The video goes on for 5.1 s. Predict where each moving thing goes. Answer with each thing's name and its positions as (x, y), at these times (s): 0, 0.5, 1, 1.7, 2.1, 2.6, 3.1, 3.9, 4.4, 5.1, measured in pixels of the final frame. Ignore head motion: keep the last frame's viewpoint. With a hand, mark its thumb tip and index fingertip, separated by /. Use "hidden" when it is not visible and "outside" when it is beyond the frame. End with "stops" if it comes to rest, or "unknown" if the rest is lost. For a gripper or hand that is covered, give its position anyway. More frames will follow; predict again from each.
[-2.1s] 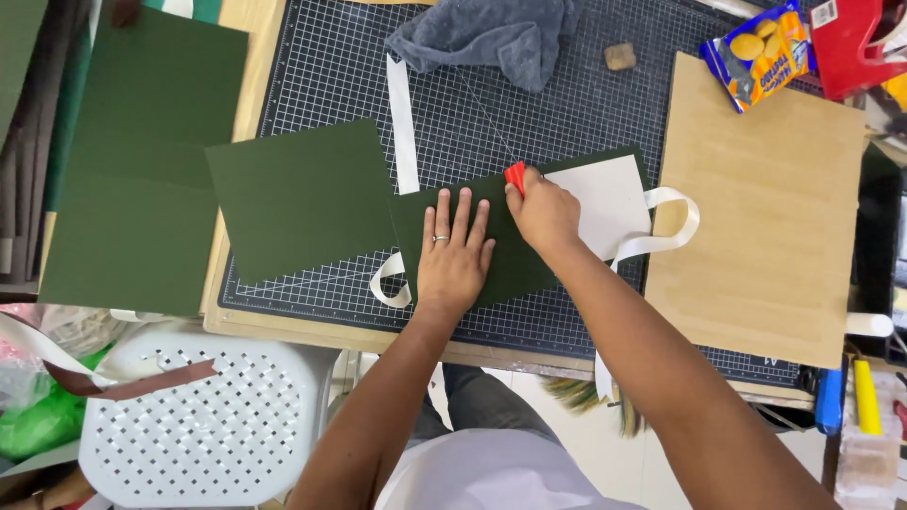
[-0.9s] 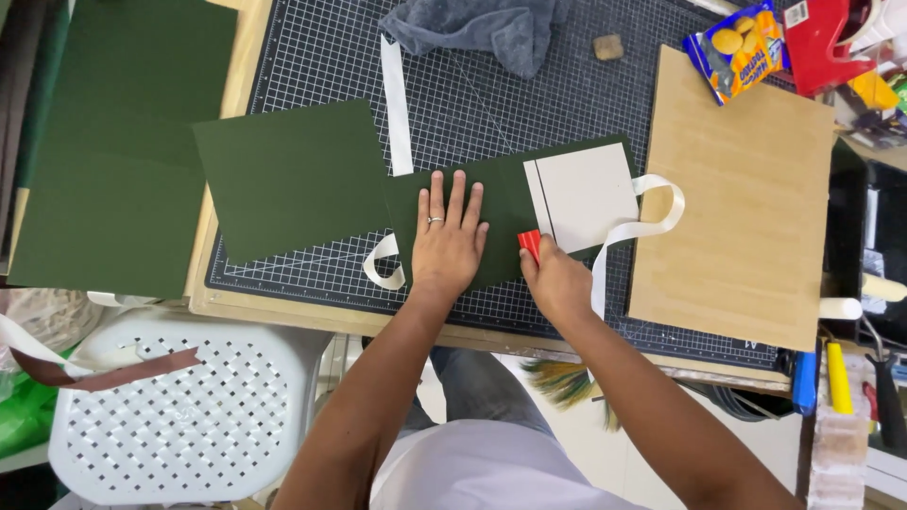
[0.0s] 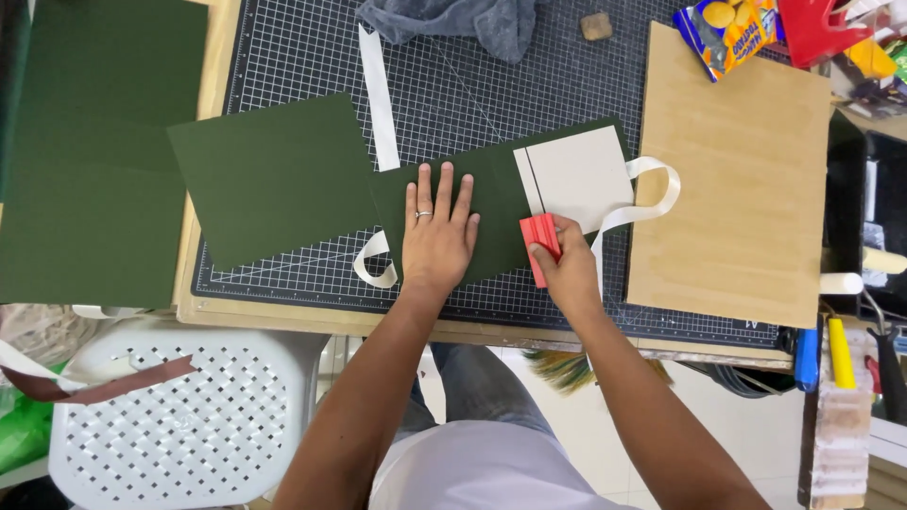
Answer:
red plastic scraper: (541, 246) (528, 236) (528, 235) (508, 185) (502, 160) (505, 175) (507, 177) (546, 265) (516, 243) (494, 137)
right hand: (535, 245)/(553, 219) (524, 250)/(540, 247) (522, 249)/(538, 246) (505, 197)/(518, 198) (499, 177)/(511, 177) (502, 187)/(514, 189) (505, 198)/(518, 197) (541, 279)/(564, 268) (526, 245)/(512, 220) (504, 149)/(494, 112)

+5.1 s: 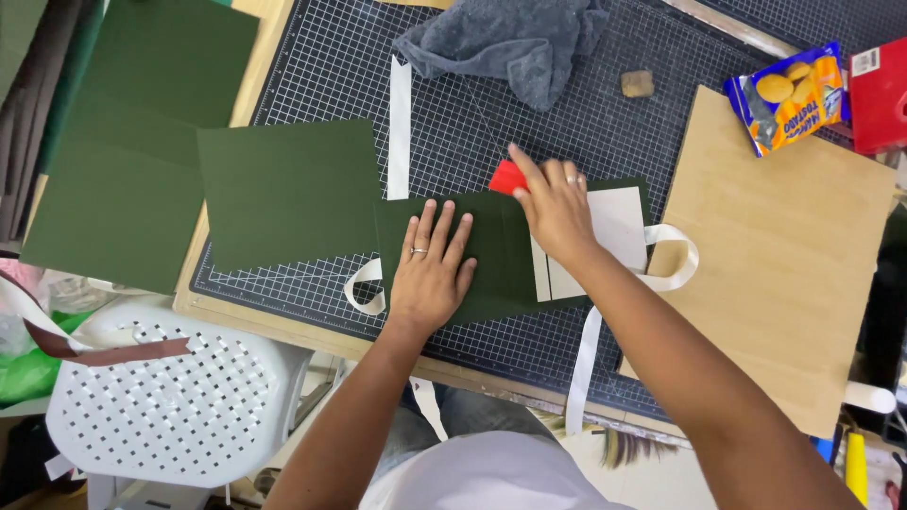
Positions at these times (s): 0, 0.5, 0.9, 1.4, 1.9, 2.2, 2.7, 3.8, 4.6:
red plastic scraper: (509, 178) (493, 202) (511, 294) (507, 291) (493, 251) (484, 173) (554, 180) (505, 250) (475, 166)
left hand: (474, 259)/(470, 215) (469, 256)/(470, 215) (471, 255)/(471, 215) (472, 254)/(471, 215) (468, 253)/(466, 210) (468, 255)/(465, 210) (513, 249)/(509, 192) (457, 291)/(448, 246) (454, 286)/(440, 240)
right hand: (517, 192)/(513, 154) (501, 217)/(492, 187) (522, 297)/(504, 273) (521, 300)/(501, 277) (505, 257)/(493, 232) (492, 182)/(485, 155) (555, 195)/(563, 163) (522, 258)/(512, 228) (487, 180)/(481, 155)

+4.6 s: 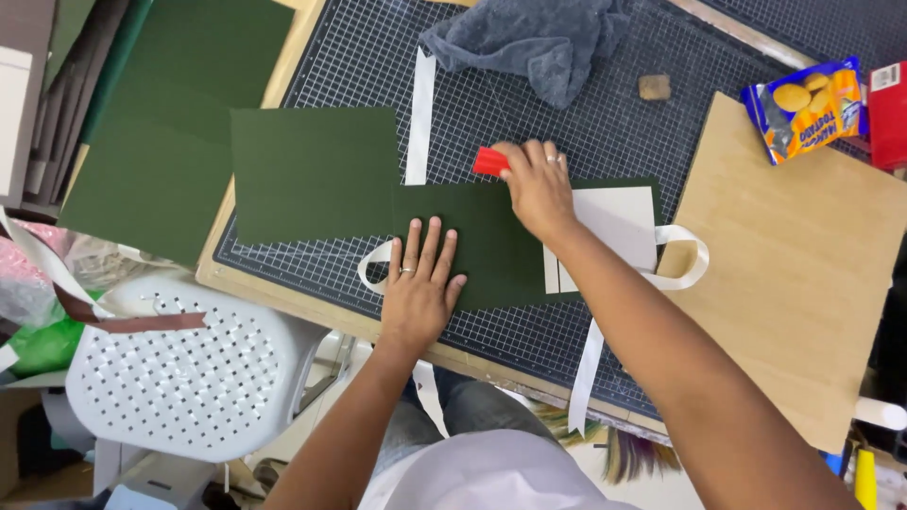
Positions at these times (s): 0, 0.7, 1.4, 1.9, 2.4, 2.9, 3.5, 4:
red plastic scraper: (492, 162) (488, 262) (489, 288) (474, 163) (476, 182) (474, 179) (467, 183) (462, 184)
left hand: (465, 276)/(454, 231) (458, 271)/(452, 229) (449, 260)/(443, 220) (441, 255)/(432, 214) stops
right hand: (503, 175)/(499, 151) (502, 272)/(490, 249) (504, 295)/(492, 275) (487, 175)/(482, 155) (491, 190)/(485, 171) (487, 188)/(482, 171) (481, 191)/(474, 173) (477, 191)/(469, 173)

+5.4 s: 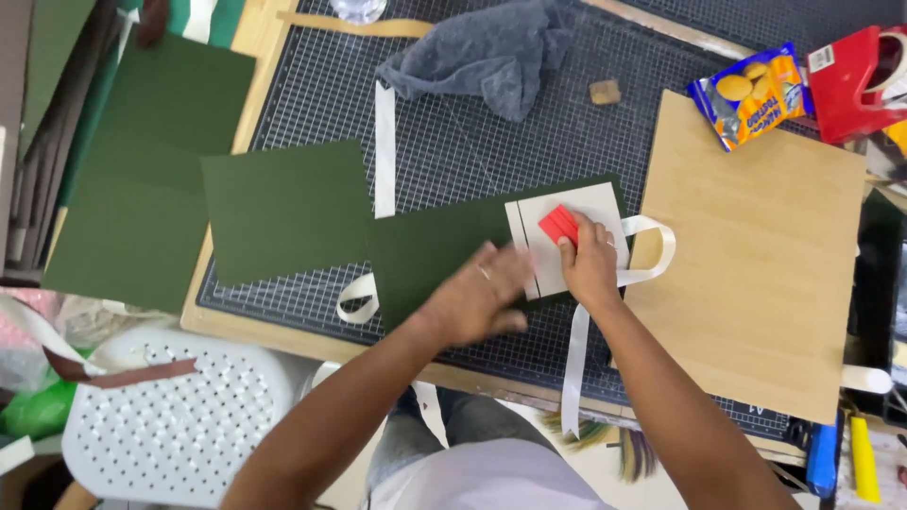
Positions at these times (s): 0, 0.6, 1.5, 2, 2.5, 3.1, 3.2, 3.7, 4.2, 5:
red plastic scraper: (560, 225) (511, 273) (483, 214) (473, 201) (472, 207) (468, 213) (461, 200) (487, 300) (544, 255) (506, 241)
left hand: (525, 329)/(534, 268) (454, 265)/(438, 222) (451, 263)/(437, 222) (451, 262)/(438, 222) (451, 262)/(437, 221) (450, 260)/(437, 220) (449, 260)/(438, 220) (449, 259)/(438, 219) (489, 276)/(480, 228) (466, 268)/(452, 227)
right hand: (562, 237)/(573, 212) (525, 280)/(515, 257) (496, 216)/(487, 198) (486, 205)/(479, 191) (482, 206)/(475, 193) (479, 212)/(472, 200) (475, 205)/(469, 193) (509, 296)/(493, 288) (543, 265)/(545, 239) (512, 249)/(508, 228)

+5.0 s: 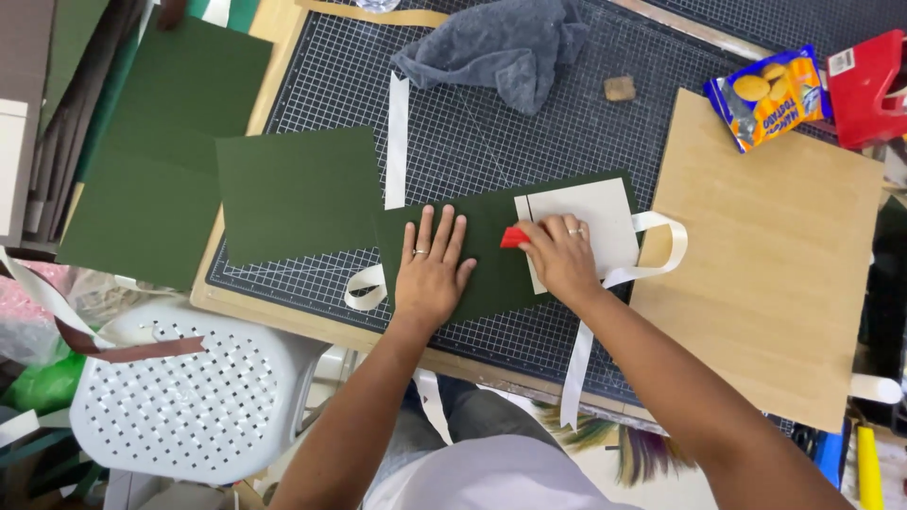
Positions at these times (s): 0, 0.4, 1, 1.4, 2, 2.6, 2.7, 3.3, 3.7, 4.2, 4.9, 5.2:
red plastic scraper: (516, 237) (518, 250) (508, 222) (522, 282) (515, 299) (484, 179) (481, 191) (499, 308) (569, 244) (567, 243) (619, 215) (606, 232)
left hand: (475, 261)/(463, 219) (473, 260)/(463, 219) (472, 260)/(462, 218) (473, 260)/(462, 219) (472, 259)/(461, 218) (469, 259)/(459, 218) (467, 256)/(458, 215) (464, 255)/(458, 216) (505, 247)/(498, 198) (528, 267)/(518, 208) (438, 344)/(415, 305) (426, 333)/(384, 301)
right hand: (521, 244)/(519, 224) (522, 254)/(520, 234) (513, 227)/(514, 206) (528, 286)/(524, 265) (523, 303)/(519, 286) (486, 189)/(487, 169) (485, 197)/(488, 178) (506, 307)/(500, 289) (567, 254)/(582, 230) (565, 254)/(582, 232) (617, 218)/(637, 207) (599, 225)/(618, 216)

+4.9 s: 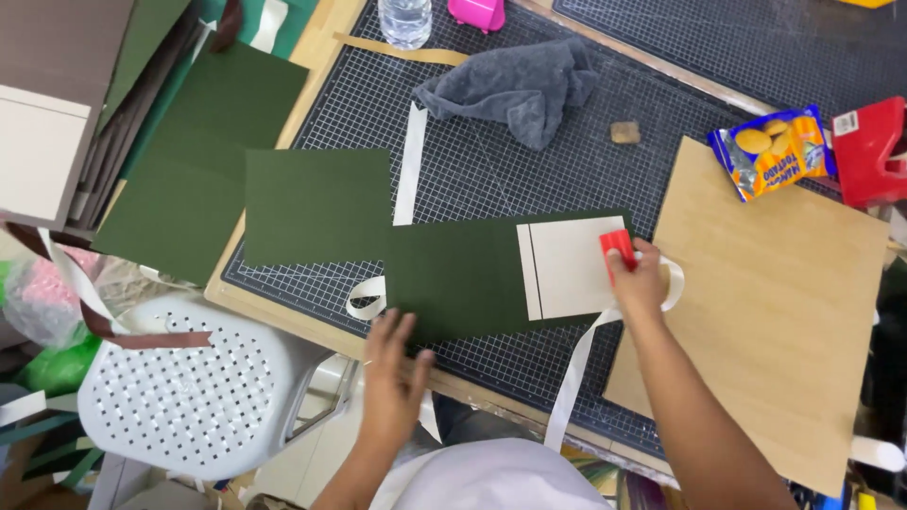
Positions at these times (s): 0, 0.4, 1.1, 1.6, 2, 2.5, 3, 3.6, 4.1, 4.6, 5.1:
red plastic scraper: (618, 249) (604, 265) (470, 267) (434, 223) (435, 246) (440, 264) (438, 262) (435, 212) (431, 215) (432, 242) (451, 259)
green cover board with white panel and ribbons: (509, 276) (510, 273) (546, 260) stops
left hand: (428, 355)/(410, 316) (418, 344)/(383, 311) (471, 344)/(464, 312) (474, 354)/(464, 316) (474, 355)/(465, 316) (474, 359)/(464, 317) (473, 359)/(462, 315) (473, 363)/(462, 317) (473, 362)/(462, 317) (472, 362)/(463, 317) (440, 346)/(441, 317)
right hand: (615, 251)/(636, 243) (597, 257)/(618, 250) (473, 277)/(472, 250) (440, 236)/(440, 214) (442, 256)/(443, 236) (444, 273)/(447, 254) (444, 275)/(446, 255) (443, 226)/(446, 207) (438, 223)/(441, 205) (438, 249)/(439, 232) (453, 270)/(456, 251)

